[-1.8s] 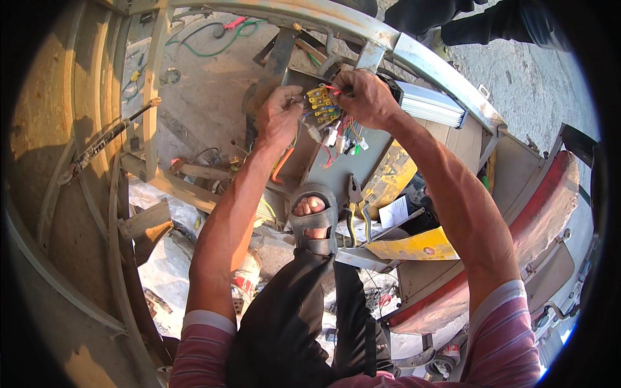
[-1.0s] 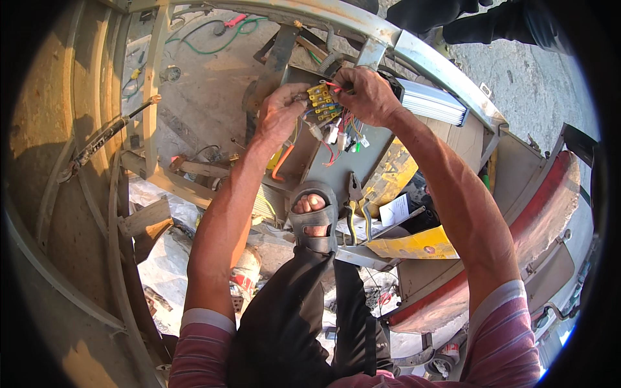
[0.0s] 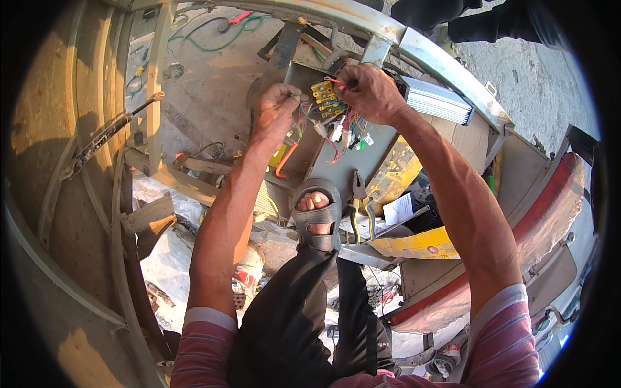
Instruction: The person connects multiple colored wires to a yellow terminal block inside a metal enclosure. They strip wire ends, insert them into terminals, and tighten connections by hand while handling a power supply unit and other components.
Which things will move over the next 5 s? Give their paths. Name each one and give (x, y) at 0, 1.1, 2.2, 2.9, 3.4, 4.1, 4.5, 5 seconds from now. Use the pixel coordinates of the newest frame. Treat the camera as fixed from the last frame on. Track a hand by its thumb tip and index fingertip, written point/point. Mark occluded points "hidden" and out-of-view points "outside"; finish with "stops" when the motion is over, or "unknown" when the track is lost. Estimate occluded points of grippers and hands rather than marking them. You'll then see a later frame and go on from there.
left hand: (296, 98)/(299, 92) (302, 90)/(302, 80) (318, 96)/(318, 89) (316, 95)/(316, 90) stops
right hand: (339, 94)/(344, 86) (338, 93)/(345, 86) (341, 92)/(345, 89) (342, 105)/(340, 90) (337, 110)/(338, 94) (339, 101)/(339, 94) stops

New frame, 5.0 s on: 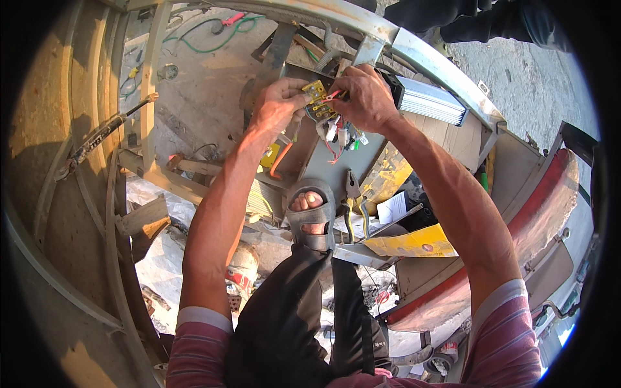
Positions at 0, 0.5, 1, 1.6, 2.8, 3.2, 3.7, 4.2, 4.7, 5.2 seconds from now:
left hand: (307, 96)/(307, 86) (302, 96)/(298, 92) (305, 97)/(299, 96) (303, 97)/(296, 95) (304, 94)/(307, 89) (306, 95)/(307, 89) (308, 94)/(306, 90) (309, 95)/(308, 90) (309, 95)/(307, 89) (307, 92)/(313, 88)
right hand: (334, 101)/(330, 95) (334, 103)/(333, 94) (333, 103)/(334, 94) (333, 103)/(333, 93) (338, 98)/(339, 90) (335, 100)/(347, 92) (336, 91)/(327, 81) stops

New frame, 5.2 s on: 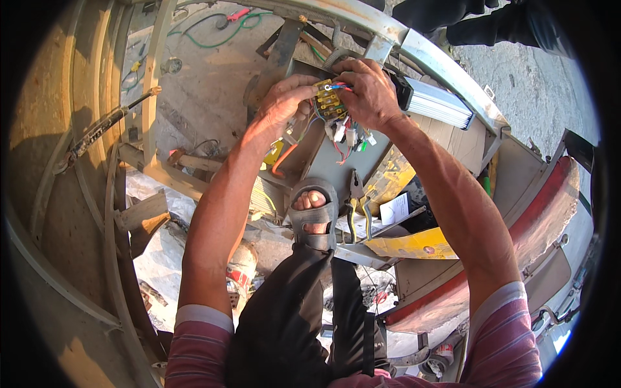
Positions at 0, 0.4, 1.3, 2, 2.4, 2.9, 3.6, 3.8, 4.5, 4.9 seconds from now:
yellow terminal block: (329, 99) (328, 100) (324, 94) (319, 91) stops
left hand: (314, 90)/(320, 86) (316, 88)/(319, 87) (310, 86)/(311, 84) (303, 83)/(305, 83) (306, 84)/(307, 83) (309, 84)/(307, 79) (302, 80)/(306, 82) (302, 81)/(305, 83) (308, 83)/(305, 80) (307, 81)/(308, 81)
right hand: (340, 89)/(335, 81) (343, 90)/(335, 83) (347, 104)/(343, 96) (348, 101)/(341, 89) stops

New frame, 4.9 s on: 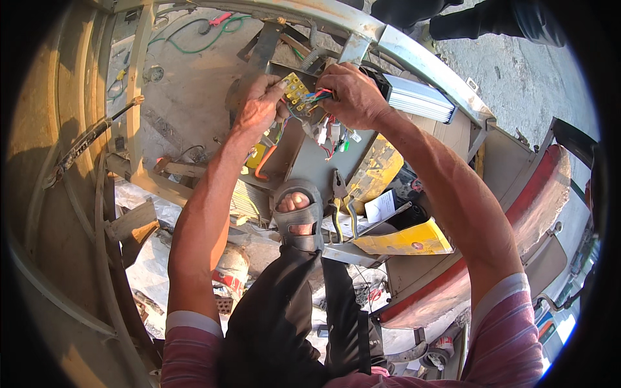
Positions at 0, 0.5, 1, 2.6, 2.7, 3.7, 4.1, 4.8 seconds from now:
bundle of colored controller wires: (337, 128) (336, 130) (336, 130) (344, 139) (344, 139) (353, 139) (349, 147) (355, 143)
silver ribbed controller box: (419, 100) (419, 100) (419, 100) (419, 100) (419, 100) (440, 115) (438, 122) (437, 121)
left hand: (285, 83)/(286, 83) (285, 81)/(288, 84) (283, 81)/(285, 83) (273, 82)/(276, 85) (273, 82)/(277, 85) (269, 86)/(274, 86) (272, 86)/(275, 88) (278, 85)/(281, 85)
right hand: (326, 101)/(322, 91) (326, 99)/(318, 85) (325, 102)/(318, 94) (347, 127)/(337, 117) (349, 128)/(339, 118) (369, 129)/(362, 118) (366, 142)/(361, 131) (329, 100)/(332, 91)

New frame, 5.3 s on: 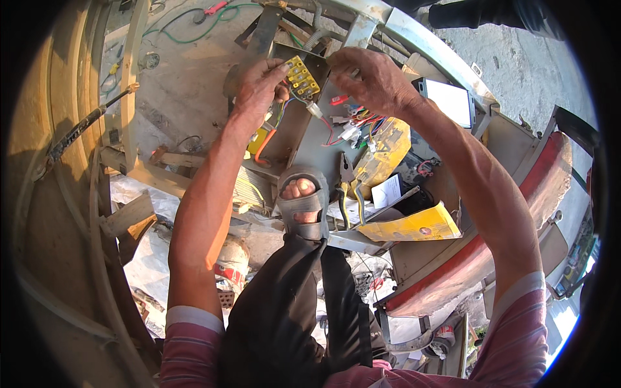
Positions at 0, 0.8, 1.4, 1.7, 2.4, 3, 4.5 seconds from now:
white plug with red and black wires: (315, 111) (315, 111) (313, 111) (300, 123) (286, 110) (294, 110) (300, 114)
left hand: (284, 66)/(287, 67) (289, 71)/(288, 65) (316, 107)/(310, 117) (299, 109)/(298, 114) (273, 100)/(281, 97) (298, 120)/(312, 109) (320, 150)/(323, 144)
right hand: (337, 80)/(332, 65) (307, 68)/(304, 65) (306, 66)/(307, 60) (308, 66)/(307, 61) stops

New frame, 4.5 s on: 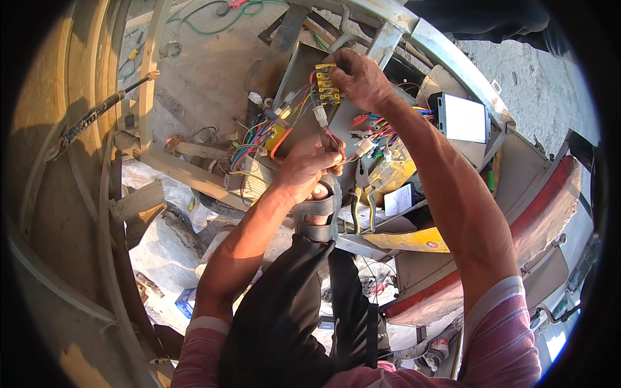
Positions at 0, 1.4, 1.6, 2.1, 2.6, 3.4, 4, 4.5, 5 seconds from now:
bundle of colored controller wires: (378, 133) (378, 133) (396, 121) (399, 119) (401, 119) (405, 119) (398, 121) stops
white plug with red and black wires: (321, 116) (308, 112) (315, 114) (318, 112) (323, 112) (312, 113) (318, 115) (324, 116) (325, 116)
left hand: (338, 153)/(341, 147) (327, 142)/(329, 136) (326, 139)/(328, 135) (328, 137)/(333, 133) (336, 140)/(339, 135) (326, 131)/(324, 127) (339, 150)/(333, 149) (341, 162)/(334, 161) (340, 141)/(338, 151)
right hand: (333, 72)/(329, 63) (344, 112)/(334, 86) (338, 152)/(337, 133) (345, 150)/(340, 129) (350, 158)/(346, 127) (353, 145)/(347, 119) (362, 155)/(351, 132) (357, 160)/(351, 149) (358, 160)/(352, 150)

